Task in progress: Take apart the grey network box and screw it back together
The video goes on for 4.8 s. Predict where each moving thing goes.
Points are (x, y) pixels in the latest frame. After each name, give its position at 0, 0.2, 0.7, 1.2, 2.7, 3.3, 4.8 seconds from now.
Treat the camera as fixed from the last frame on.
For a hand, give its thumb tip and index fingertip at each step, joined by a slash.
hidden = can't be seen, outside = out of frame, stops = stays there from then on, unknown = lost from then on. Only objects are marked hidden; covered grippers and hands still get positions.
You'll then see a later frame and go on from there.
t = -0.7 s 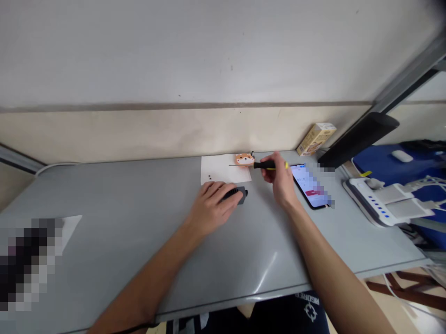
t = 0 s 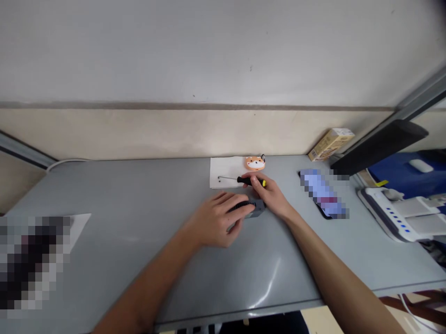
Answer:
black and yellow screwdriver: (244, 180) (244, 180) (278, 165) (284, 165) (268, 183) (271, 183) (284, 178)
grey network box: (247, 208) (246, 208) (245, 204) (247, 207) (247, 199) (247, 199) (237, 201)
left hand: (237, 217)/(253, 210) (232, 219)/(249, 208) (236, 197)/(238, 194) (240, 225)/(246, 192) (222, 196)/(233, 196) (221, 197)/(234, 199) (235, 203)/(240, 196)
right hand: (251, 176)/(242, 180) (253, 175)/(243, 178) (293, 155)/(277, 161) (305, 153)/(284, 162) (278, 171)/(270, 180) (280, 168)/(272, 179) (294, 165)/(292, 172)

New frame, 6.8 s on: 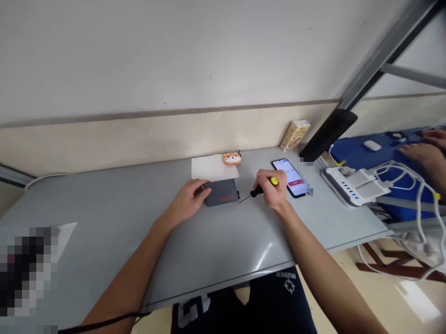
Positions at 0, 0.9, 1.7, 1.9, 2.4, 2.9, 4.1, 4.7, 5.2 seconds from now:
black and yellow screwdriver: (259, 190) (247, 200) (245, 201) (248, 200) (233, 206) (230, 208) (253, 187) (254, 175) (245, 177)
left hand: (210, 189)/(212, 186) (211, 190)/(215, 190) (210, 194)/(217, 191) (213, 198)/(219, 191) (210, 197)/(217, 191) (209, 201)/(216, 191) (214, 210)/(217, 190) (209, 186)/(215, 186) (213, 186)/(213, 188)
right hand: (258, 177)/(257, 193) (248, 187)/(251, 204) (247, 189)/(249, 205) (251, 186)/(253, 203) (237, 193)/(235, 210) (233, 194)/(231, 210) (264, 170)/(257, 184) (267, 161)/(260, 169) (258, 163)/(252, 172)

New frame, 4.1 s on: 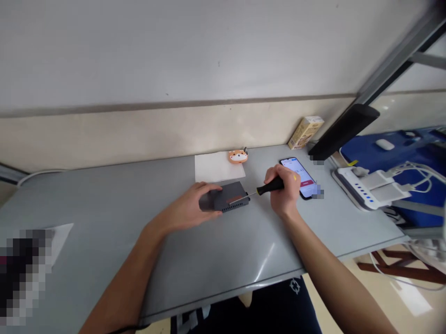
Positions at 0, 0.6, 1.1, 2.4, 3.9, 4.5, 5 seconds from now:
black and yellow screwdriver: (265, 188) (263, 174) (254, 177) (277, 170) (252, 197) (261, 178) (267, 173)
left hand: (220, 211)/(223, 189) (215, 185)/(221, 185) (219, 186)/(220, 187) (223, 190)/(223, 181) (222, 204)/(228, 198) (206, 177)/(206, 179) (196, 178)/(198, 176)
right hand: (277, 169)/(269, 185) (278, 159)/(271, 168) (269, 161)/(262, 172) (294, 157)/(287, 165) (258, 179)/(251, 196) (273, 164)/(263, 175) (281, 161)/(273, 169)

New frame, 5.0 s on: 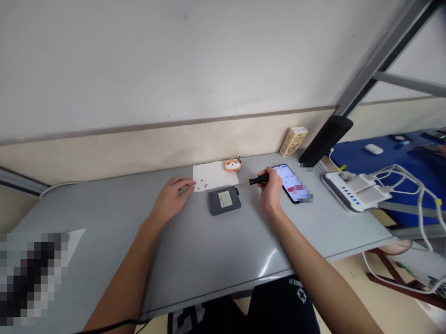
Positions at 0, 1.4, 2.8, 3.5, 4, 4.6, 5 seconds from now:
black and yellow screwdriver: (256, 180) (258, 179) (264, 180) (261, 186) (262, 186) (254, 198) (256, 197)
left hand: (193, 186)/(195, 185) (203, 187)/(205, 187) (218, 212)/(221, 191) (209, 192)/(213, 200) (220, 206)/(220, 189) (222, 210)/(223, 197) (224, 208)/(226, 193)
right hand: (267, 169)/(261, 176) (269, 169)/(265, 174) (276, 168)/(269, 175) (270, 171)/(264, 182) (269, 172)/(264, 184) (258, 184)/(257, 199) (266, 182)/(262, 198)

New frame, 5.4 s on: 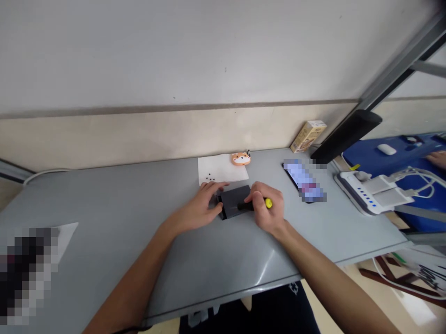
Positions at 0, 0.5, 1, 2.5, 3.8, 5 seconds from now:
black and yellow screwdriver: (246, 206) (268, 193) (254, 197) (246, 174) (248, 173) (250, 174)
grey network box cover: (237, 200) (254, 196) (253, 195) (249, 200) stops
left hand: (221, 203)/(230, 185) (213, 203)/(225, 191) (230, 216)/(236, 198) (230, 214)/(232, 205) stops
right hand: (253, 194)/(247, 208) (279, 174)/(272, 190) (263, 181)/(257, 197) (256, 156)/(248, 160) (260, 151)/(250, 164) (261, 153)/(253, 163)

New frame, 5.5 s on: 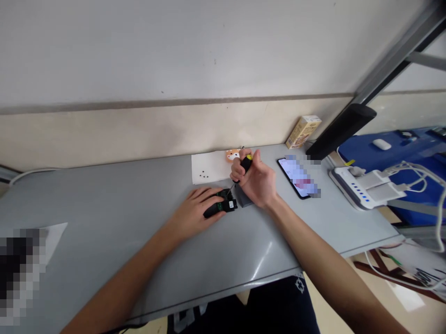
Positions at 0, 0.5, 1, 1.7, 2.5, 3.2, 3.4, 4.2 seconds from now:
black and yellow screwdriver: (242, 169) (241, 172) (241, 171) (241, 172) (240, 174) (240, 176) (239, 177) (239, 179)
right hand: (255, 147)/(243, 160) (251, 152)/(243, 164) (251, 152)/(243, 165) (251, 153)/(242, 166) (250, 154)/(241, 168) (248, 156)/(241, 170) (248, 158)/(240, 171) (249, 156)/(244, 166)

